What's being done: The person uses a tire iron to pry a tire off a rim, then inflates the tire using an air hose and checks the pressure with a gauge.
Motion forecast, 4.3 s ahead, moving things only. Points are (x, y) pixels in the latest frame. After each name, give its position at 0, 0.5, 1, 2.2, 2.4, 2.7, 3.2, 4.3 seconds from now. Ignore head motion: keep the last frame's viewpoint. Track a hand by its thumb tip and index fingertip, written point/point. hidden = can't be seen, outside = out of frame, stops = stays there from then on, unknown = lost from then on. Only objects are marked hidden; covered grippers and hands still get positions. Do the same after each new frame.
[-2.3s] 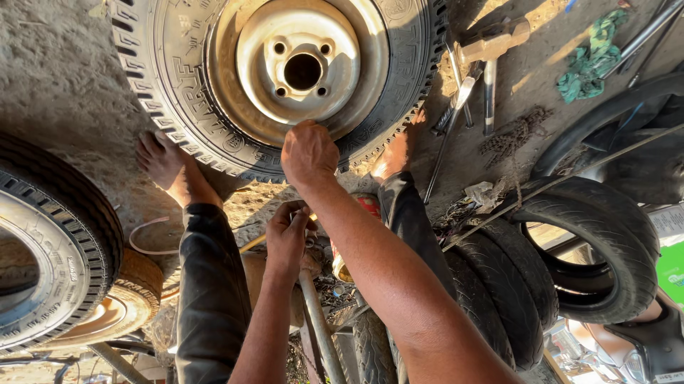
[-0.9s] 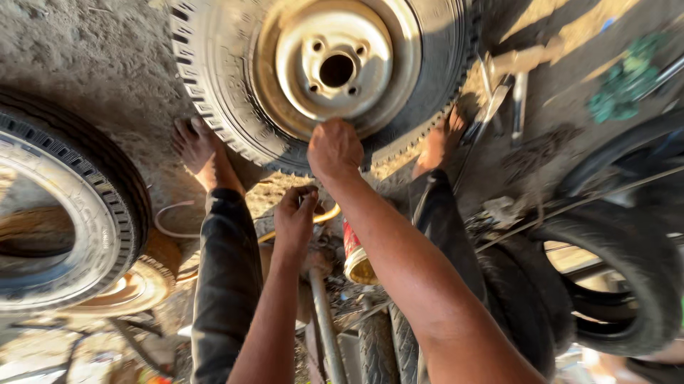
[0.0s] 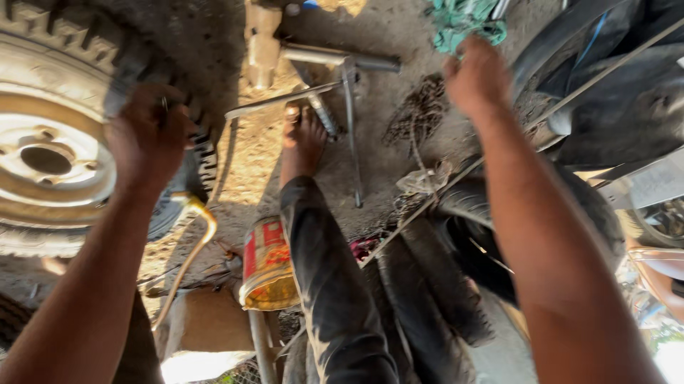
yellow air hose: (201, 243) (201, 243) (201, 243) (201, 243) (201, 243) (201, 243) (201, 243) (195, 223)
pressure gauge with red hose: hidden outside hidden (113, 263) (115, 260) (110, 265) (98, 266) (127, 265)
left hand: (171, 110)/(175, 110) (184, 94)/(172, 96) (256, 201)/(248, 189) (83, 280)/(115, 256) (79, 281)/(111, 260) (69, 290)/(98, 266) (47, 297)/(80, 267) (119, 254)/(150, 267)
right hand: (449, 67)/(457, 60) outside unknown

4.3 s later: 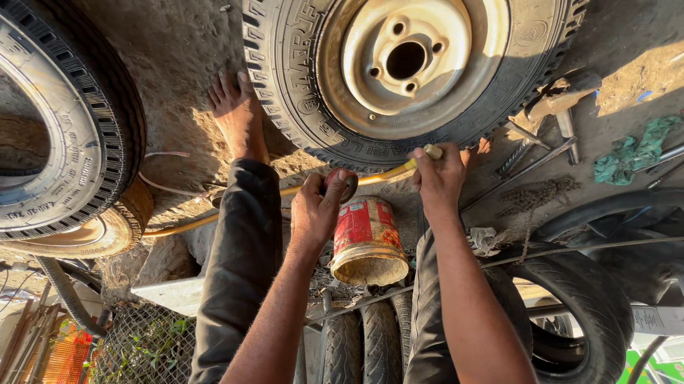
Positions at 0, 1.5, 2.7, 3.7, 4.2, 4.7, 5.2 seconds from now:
yellow air hose: (372, 178) (352, 203) (343, 206) stops
left hand: (342, 172)/(331, 195) (337, 160)/(333, 182) stops
right hand: (417, 150)/(426, 152) (363, 126)/(382, 133) (354, 127)/(373, 135) stops

